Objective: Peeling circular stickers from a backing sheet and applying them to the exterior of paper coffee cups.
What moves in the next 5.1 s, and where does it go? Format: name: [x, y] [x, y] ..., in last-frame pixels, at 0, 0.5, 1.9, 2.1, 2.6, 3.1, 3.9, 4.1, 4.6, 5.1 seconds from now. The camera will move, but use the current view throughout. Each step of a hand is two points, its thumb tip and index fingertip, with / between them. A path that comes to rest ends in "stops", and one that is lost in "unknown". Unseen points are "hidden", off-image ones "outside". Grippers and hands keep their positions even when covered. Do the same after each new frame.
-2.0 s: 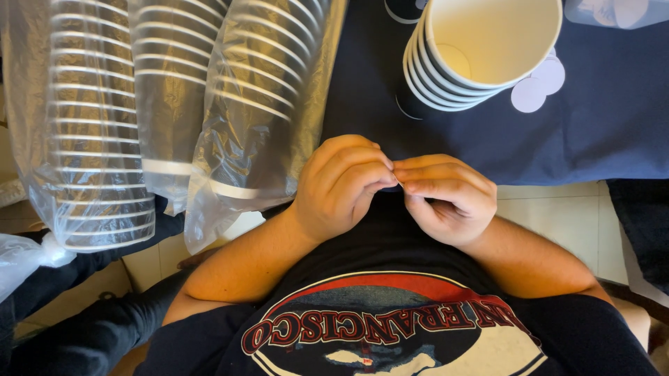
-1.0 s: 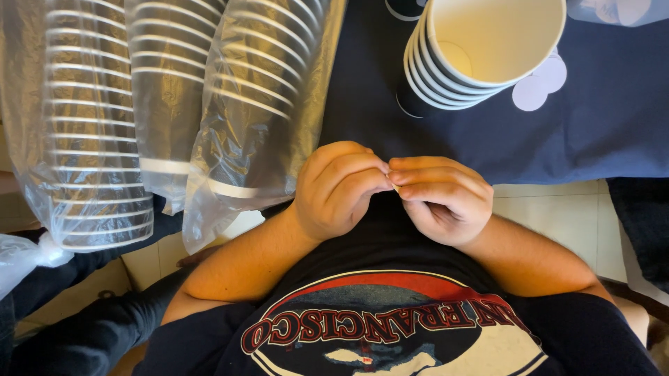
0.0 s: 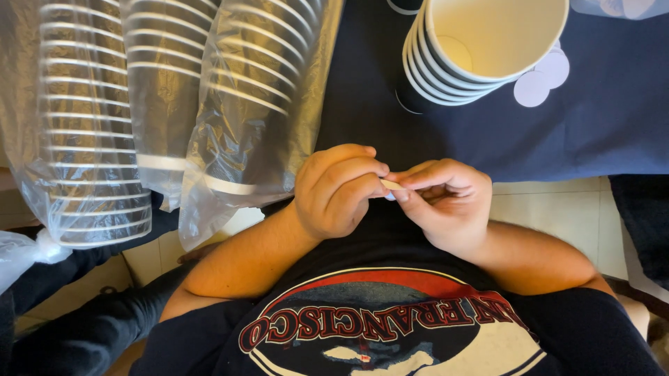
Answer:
round white logo sticker: [391, 187] [429, 184] [427, 187] [427, 187] [421, 213] [428, 231] [425, 234] [425, 234] [423, 231] [428, 239]
left hand: [382, 188]/[382, 187] [396, 187]/[398, 179] [406, 196]/[409, 188] [406, 196]/[407, 188] [417, 218]/[408, 221] [410, 225]/[412, 226] [403, 236]/[406, 230] [407, 232]/[411, 227] [408, 204]/[409, 228] [412, 228]/[413, 225]
right hand: [397, 194]/[402, 184] [426, 186]/[440, 168] [419, 190]/[428, 163] [420, 190]/[430, 164] [429, 223]/[454, 220] [429, 238]/[454, 241] [427, 240]/[448, 248] stops

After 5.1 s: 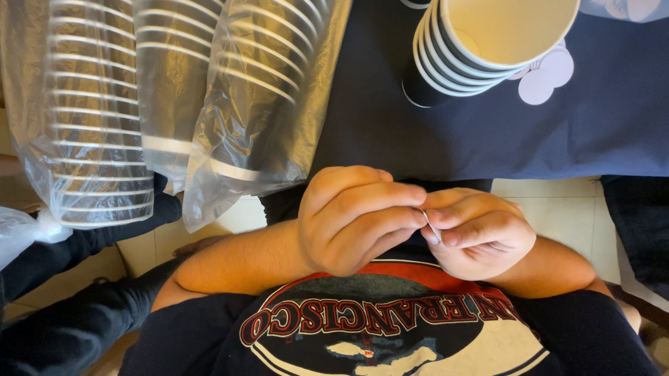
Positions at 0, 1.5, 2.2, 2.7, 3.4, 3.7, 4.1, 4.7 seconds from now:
round white logo sticker: [432, 227] [426, 225] [426, 227] [426, 228] [422, 231] [420, 232] [419, 233] [424, 228]
left hand: [418, 212]/[419, 210] [399, 207]/[417, 208] [398, 212]/[418, 219] [401, 212]/[418, 215] [389, 210]/[415, 214] [395, 214]/[408, 210] [393, 208]/[409, 209] [395, 205]/[415, 212]
right hand: [427, 232]/[446, 239] [421, 232]/[442, 240] [419, 233]/[443, 242] [418, 236]/[440, 242] [415, 235]/[435, 243] [416, 231]/[436, 239] [413, 234]/[435, 240] [422, 233]/[445, 240]

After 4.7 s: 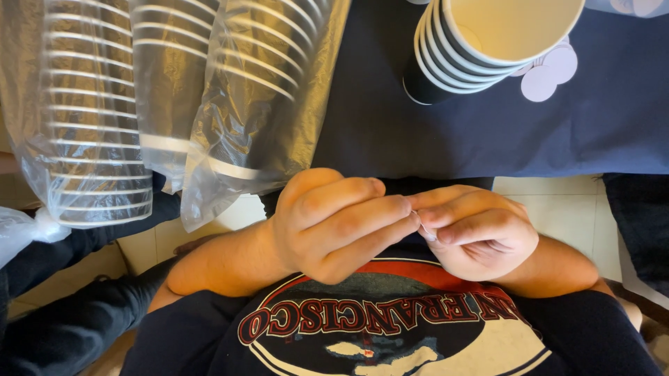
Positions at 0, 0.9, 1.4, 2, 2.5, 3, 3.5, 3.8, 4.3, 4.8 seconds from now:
round white logo sticker: [424, 227] [429, 236] [436, 218] [436, 209] [434, 212] [432, 220] [420, 200] [409, 185] [408, 176] [407, 178]
left hand: [395, 204]/[415, 210] [405, 230]/[420, 216] [418, 229]/[413, 210] [409, 215]/[415, 213] [408, 217]/[410, 215] [411, 224]/[418, 226] [402, 210]/[404, 213] [402, 200]/[401, 201] [407, 191]/[400, 191] [408, 190]/[401, 192]
right hand: [422, 231]/[445, 238] [417, 238]/[444, 242] [447, 221]/[480, 223] [430, 217]/[440, 185] [427, 220]/[432, 187] [428, 228]/[433, 202] [424, 209]/[430, 196] [412, 205]/[414, 179] [408, 199]/[417, 186] [415, 199]/[415, 184]

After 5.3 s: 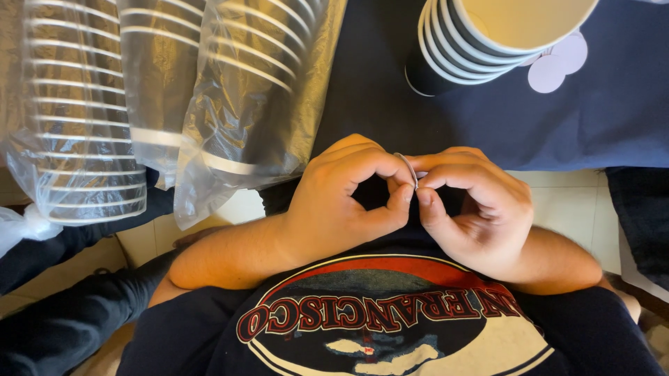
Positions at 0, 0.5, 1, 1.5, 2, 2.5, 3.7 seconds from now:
left hand: [411, 185]/[406, 187] [410, 187]/[405, 189] [413, 189]/[408, 188] [409, 188]/[401, 191] [407, 190]/[399, 190] [419, 198]/[414, 184] [401, 188]/[393, 186]

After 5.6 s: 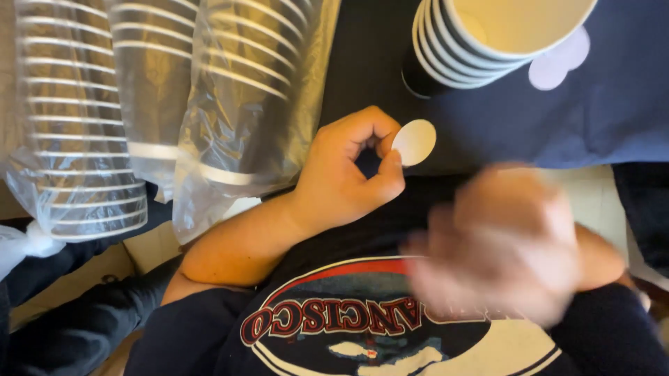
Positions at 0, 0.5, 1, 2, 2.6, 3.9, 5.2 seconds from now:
round white logo sticker: [414, 142] [450, 161] [505, 140] [482, 111] [476, 111] [461, 129] [642, 44]
stack of black paper cups: [494, 31] [494, 31] [500, 21] [395, 17] [369, 36] [365, 50] [379, 53]
single black paper cup: [419, 81] [419, 81] [430, 90] [449, 75] [447, 75] [449, 89] outside
left hand: [398, 155]/[392, 155] [442, 185]/[436, 172] [457, 105]/[414, 9] [433, 109]/[384, 25] [441, 125]/[422, 50] [439, 136]/[436, 91] [424, 111]/[340, 4]
right hand: [498, 234]/[507, 230] [463, 169]/[458, 165] [529, 148]/[541, 121] [497, 126]/[501, 114] [496, 120]/[506, 113] [477, 144]/[483, 117] [578, 7]/outside

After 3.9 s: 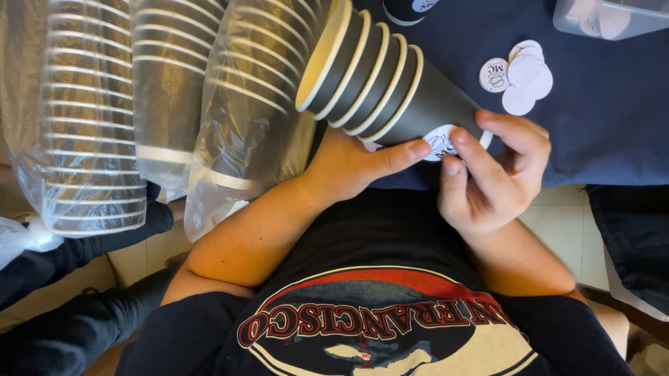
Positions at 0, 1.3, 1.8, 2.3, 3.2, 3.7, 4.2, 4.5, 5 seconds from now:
round white logo sticker: [441, 143] [586, 76] hidden hidden hidden hidden hidden hidden hidden
stack of black paper cups: [358, 73] [370, 75] [423, 48] [440, 31] stops
single black paper cup: [431, 109] [601, 29] hidden hidden hidden hidden hidden hidden hidden
round white sticker with backing: [526, 72] [526, 72] [526, 72] [526, 72] [526, 72] [532, 58] [519, 90] [425, 150] [397, 153]
left hand: [422, 149]/[419, 110] [409, 127]/[337, 34] [436, 118]/[392, 11] [438, 127]/[360, 16] [438, 187]/[410, 169] [408, 159]/[389, 156] [403, 155]/[393, 149] [404, 149]/[402, 139] [393, 142]/[389, 139]
right hand: [455, 156]/[460, 133] [535, 45]/outside unknown

